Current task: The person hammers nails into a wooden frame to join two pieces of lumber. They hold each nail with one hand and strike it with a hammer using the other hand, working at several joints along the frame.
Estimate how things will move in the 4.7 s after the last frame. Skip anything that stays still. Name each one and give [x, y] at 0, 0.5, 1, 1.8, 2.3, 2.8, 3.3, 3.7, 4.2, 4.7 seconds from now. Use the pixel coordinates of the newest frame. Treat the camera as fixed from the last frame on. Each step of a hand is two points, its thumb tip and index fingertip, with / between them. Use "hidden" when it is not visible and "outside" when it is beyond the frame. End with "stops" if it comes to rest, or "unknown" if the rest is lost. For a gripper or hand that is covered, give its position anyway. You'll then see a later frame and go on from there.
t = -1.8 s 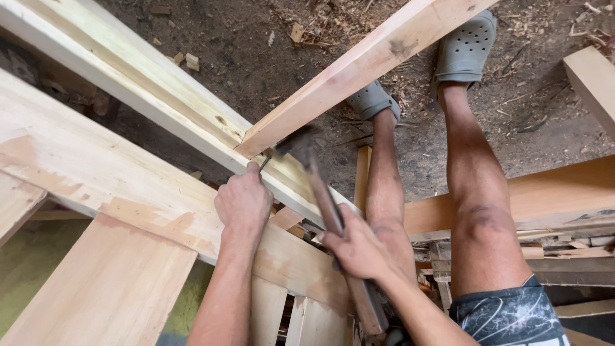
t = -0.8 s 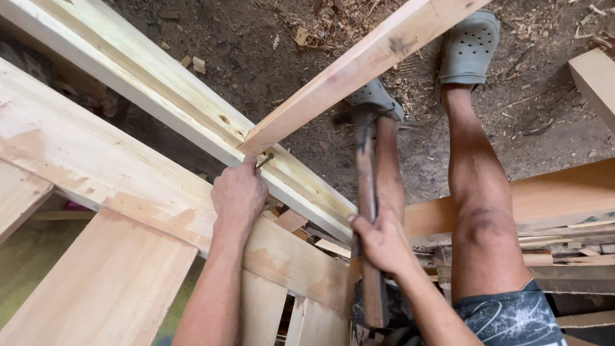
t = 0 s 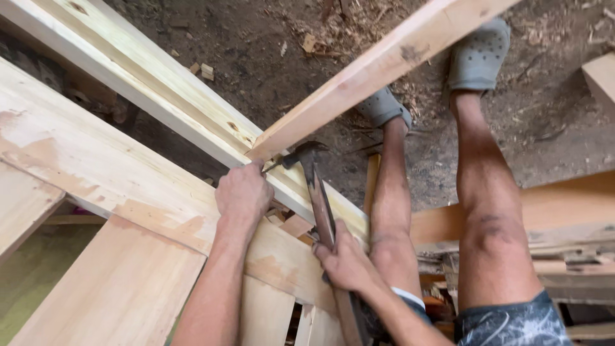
claw hammer with wooden handle: [328, 235] [330, 230] [347, 220] [411, 189] [406, 190] [355, 215] [374, 208] [352, 228] [389, 209] [387, 207]
left hand: [261, 179]/[262, 168] [260, 178]/[265, 164] [261, 175]/[264, 165] [271, 192]/[266, 197] [272, 189]/[268, 193] [272, 188]/[268, 190] [269, 191]/[268, 188] [271, 188]/[267, 186] [277, 184]/[273, 188] [266, 179]/[260, 180]
right hand: [317, 245]/[332, 225] [321, 241]/[334, 223] [337, 222]/[350, 201] [397, 197]/[402, 194] [391, 199]/[396, 194] [336, 224]/[343, 196] [357, 221]/[366, 213] [344, 237]/[353, 214] [375, 219]/[375, 216] [372, 213]/[373, 222]

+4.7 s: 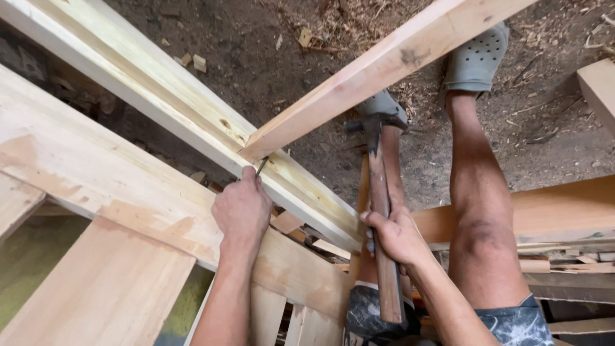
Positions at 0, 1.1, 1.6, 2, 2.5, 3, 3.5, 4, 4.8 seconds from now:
claw hammer with wooden handle: [381, 210] [318, 236] [372, 209] [346, 225] [347, 222] [365, 212] [358, 216] [354, 219] [320, 227]
left hand: [259, 179]/[253, 179] [253, 173]/[251, 166] [251, 170]/[250, 163] [245, 175]/[249, 162] [242, 169]/[248, 158] [253, 176]/[258, 161] [249, 173]/[248, 167] [247, 177]/[251, 165] [248, 172]/[254, 160]
right hand: [365, 215]/[366, 224] [304, 247]/[321, 222] [354, 220]/[359, 210] [335, 236]/[340, 220] [328, 237]/[334, 228] [347, 222]/[348, 220] [341, 222]/[346, 214] [340, 228]/[344, 221] [309, 242]/[317, 228]

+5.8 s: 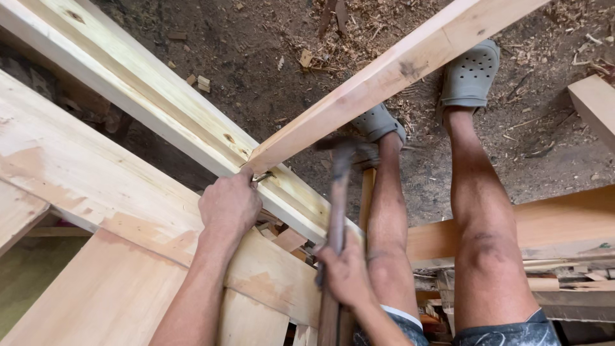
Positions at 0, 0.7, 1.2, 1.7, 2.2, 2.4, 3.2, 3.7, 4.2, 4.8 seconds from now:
claw hammer with wooden handle: [335, 235] [310, 250] [313, 247] [309, 245] [474, 203] [505, 202] [602, 173] [585, 169] [550, 159] [497, 179]
large metal nail: [262, 178] [261, 176] [263, 174] [260, 174] [237, 172] [269, 209] [329, 239] [337, 226] [347, 210] [326, 146]
left hand: [251, 183]/[250, 178] [247, 188]/[250, 178] [247, 181]/[248, 176] [242, 183]/[247, 175] [237, 192]/[229, 194] [276, 229]/[273, 226] [339, 253]/[335, 249] [375, 243]/[374, 237] [350, 206]/[342, 199] [330, 145]/[337, 146]
right hand: [319, 248]/[327, 235] [305, 258]/[312, 230] [306, 270]/[313, 248] [301, 261]/[315, 237] [454, 205]/[454, 204] [487, 203]/[487, 202] [580, 182]/[580, 185] [563, 181]/[566, 181] [535, 199]/[552, 177] [469, 221]/[487, 207]

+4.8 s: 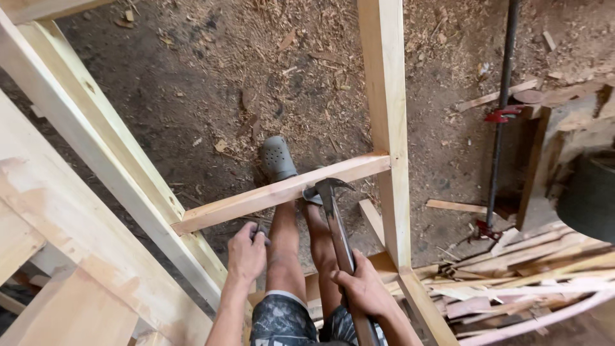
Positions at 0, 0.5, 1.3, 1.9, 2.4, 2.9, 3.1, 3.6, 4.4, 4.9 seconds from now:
claw hammer with wooden handle: [344, 255] [337, 264] [343, 223] outside outside outside outside outside outside outside
large metal nail: [257, 229] [229, 215] [280, 159] [402, 52] outside outside outside outside outside outside
left hand: [260, 229]/[262, 230] [232, 219]/[235, 211] [288, 154]/[285, 152] [407, 44]/[403, 48] outside outside outside outside outside outside
right hand: [335, 274]/[340, 268] [327, 275]/[328, 266] [345, 217]/[348, 212] outside outside outside outside outside outside outside

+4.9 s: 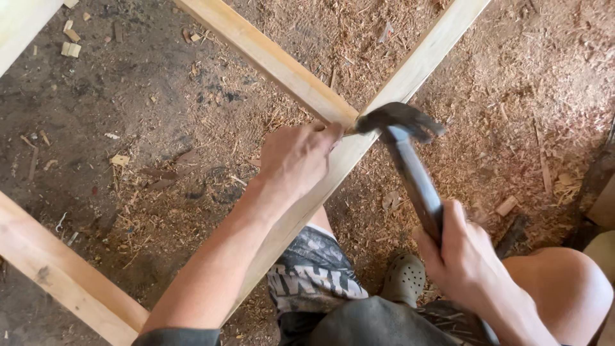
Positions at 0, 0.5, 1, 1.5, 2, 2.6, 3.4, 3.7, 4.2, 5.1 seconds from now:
claw hammer with wooden handle: [430, 207] [483, 209] [441, 215] [418, 210] [393, 204] [422, 210] [433, 209] [424, 208] [428, 206] [432, 198]
large metal nail: [349, 132] [355, 134] [350, 134] [334, 138] [319, 134] [345, 129] [358, 125] [354, 130] [353, 128] [352, 123]
left hand: [324, 134]/[341, 129] [329, 135]/[334, 133] [318, 144]/[331, 140] [304, 161]/[315, 154] [316, 136]/[331, 121] [319, 139]/[332, 131] [322, 135]/[342, 126] [329, 139]/[343, 131] [321, 139]/[335, 131] [331, 131]/[342, 127]
right hand: [412, 236]/[437, 227] [459, 243]/[475, 233] [425, 242]/[444, 227] [405, 242]/[424, 227] [407, 238]/[411, 228] [408, 236]/[429, 214] [414, 231]/[441, 212] [410, 229]/[433, 220] [415, 234]/[437, 217] [414, 217]/[438, 213]

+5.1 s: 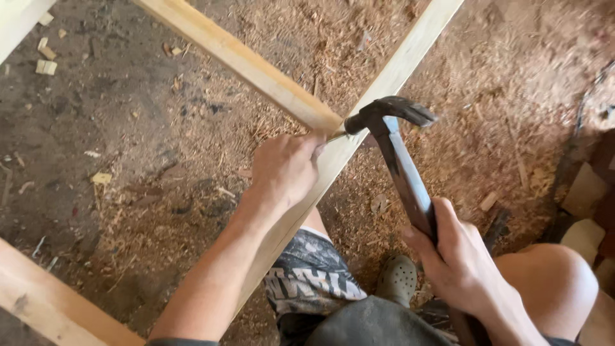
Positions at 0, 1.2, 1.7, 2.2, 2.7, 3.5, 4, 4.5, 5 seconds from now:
claw hammer with wooden handle: [419, 207] [438, 206] [481, 220] [541, 193] [534, 180] [456, 229] [448, 225] [464, 222] [513, 235]
large metal nail: [335, 136] [345, 138] [349, 139] [347, 137] [336, 126] [350, 110] [355, 115] [369, 124] [371, 135]
left hand: [316, 144]/[326, 140] [317, 151]/[327, 141] [326, 146]/[335, 138] [324, 149]/[329, 141] [327, 138]/[326, 144] [357, 123]/[351, 131] [359, 126]/[355, 126] [359, 134]/[368, 132] [357, 141]/[371, 136]
right hand: [403, 226]/[426, 221] [426, 238]/[444, 228] [454, 247]/[472, 235] [489, 232]/[504, 222] [492, 237]/[506, 227] [441, 257]/[439, 242] [436, 257]/[437, 249] [454, 269]/[465, 246] [477, 271]/[510, 252]

